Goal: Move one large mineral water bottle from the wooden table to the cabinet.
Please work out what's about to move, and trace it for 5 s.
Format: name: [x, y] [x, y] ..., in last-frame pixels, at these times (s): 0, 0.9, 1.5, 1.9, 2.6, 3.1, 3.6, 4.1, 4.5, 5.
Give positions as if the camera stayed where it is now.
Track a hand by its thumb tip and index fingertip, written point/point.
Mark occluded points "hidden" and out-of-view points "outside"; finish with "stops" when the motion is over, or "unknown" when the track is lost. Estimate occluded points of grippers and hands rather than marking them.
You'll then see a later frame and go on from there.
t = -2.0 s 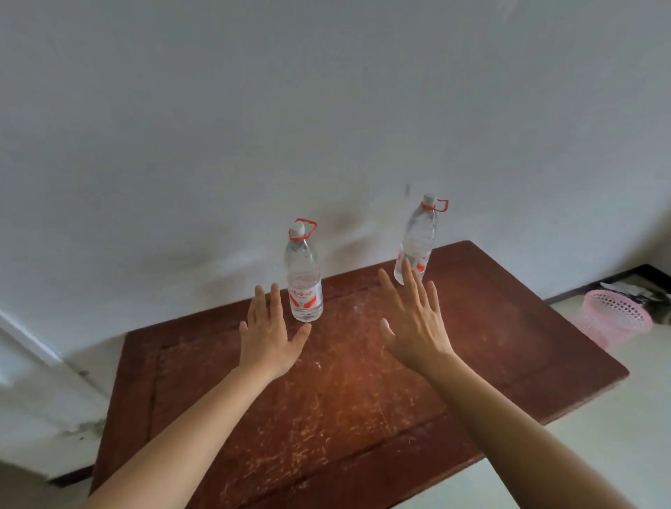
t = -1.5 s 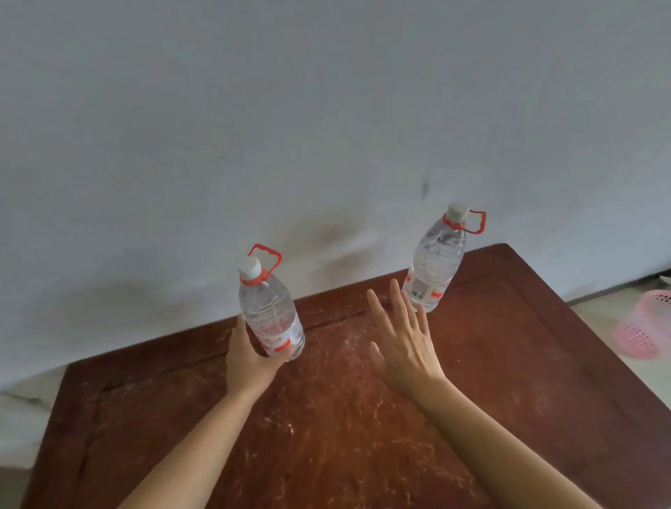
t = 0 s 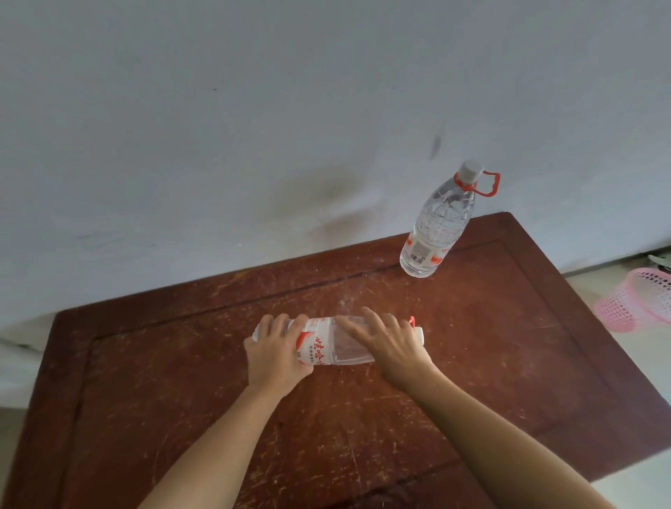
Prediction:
large clear water bottle with red handle: [338, 341] outside hidden hidden hidden hidden hidden hidden hidden hidden
left hand: [312, 370]/[299, 324] outside/[533, 469] unknown
right hand: [381, 358]/[340, 312] outside unknown

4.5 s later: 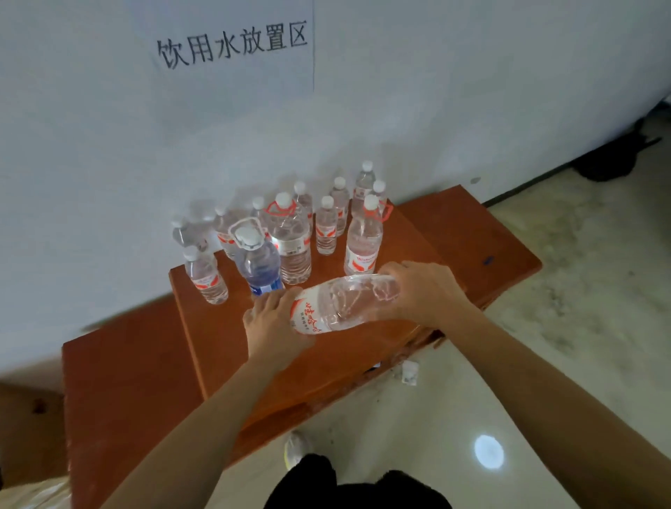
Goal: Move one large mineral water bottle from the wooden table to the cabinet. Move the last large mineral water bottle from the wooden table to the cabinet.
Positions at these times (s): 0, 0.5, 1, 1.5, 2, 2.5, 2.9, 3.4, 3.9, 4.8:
large clear water bottle with red handle: [335, 304] [339, 279] [327, 265] [335, 268] [335, 268] hidden hidden hidden hidden hidden
left hand: [318, 336]/[298, 290] [347, 290]/[327, 269] [297, 294]/[284, 281] [287, 274]/[280, 275] outside unknown
right hand: [359, 310]/[382, 276] [339, 246]/[350, 245] [313, 223]/[320, 226] [324, 230]/[327, 210] [220, 392]/[180, 342] unknown

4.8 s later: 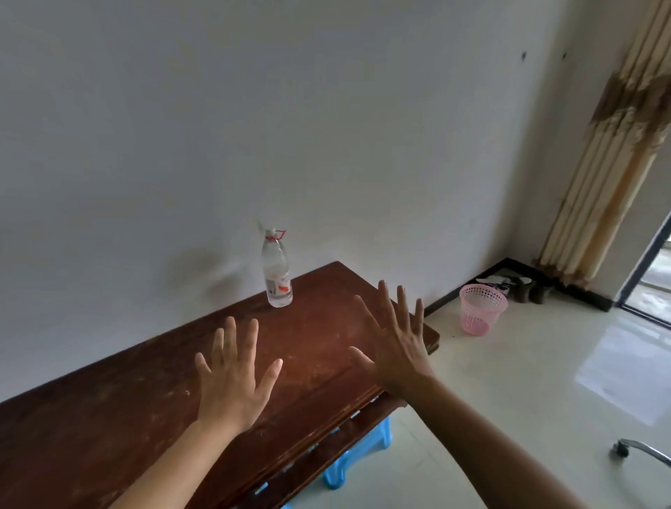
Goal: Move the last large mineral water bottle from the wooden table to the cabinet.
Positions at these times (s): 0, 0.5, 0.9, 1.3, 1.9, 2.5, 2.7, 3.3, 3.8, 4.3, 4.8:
large clear water bottle with red handle: [276, 271] [276, 271] [276, 271] [303, 264] [328, 285] [330, 299] [333, 314] [461, 320] outside hidden hidden
left hand: [278, 359]/[251, 320] [267, 290]/[246, 274] [264, 303]/[241, 292] [298, 292]/[272, 273] [320, 291]/[308, 272] [317, 310]/[312, 285] [318, 325]/[315, 300] [430, 313]/[437, 288] outside unknown
right hand: [348, 347]/[360, 293] [325, 273]/[326, 235] [276, 270]/[251, 255] [316, 260]/[301, 250] [332, 288]/[331, 267] [347, 303]/[332, 278] [350, 323]/[334, 292] [471, 350]/[476, 301] unknown

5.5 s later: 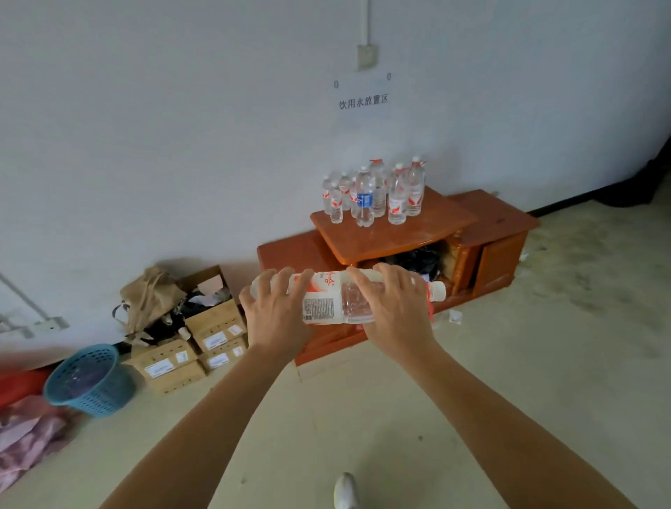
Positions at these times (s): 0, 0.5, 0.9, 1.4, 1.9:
large clear water bottle with red handle: [344, 296] [405, 204] [403, 184] [382, 200] [377, 197]
left hand: [317, 325]/[307, 275] [396, 211]/[384, 186] [391, 195]/[385, 172] [373, 213]/[361, 199] [379, 212]/[371, 211]
right hand: [366, 319]/[358, 271] [417, 225]/[414, 192] [414, 195]/[410, 169] [401, 186]/[404, 188] [378, 178]/[381, 176]

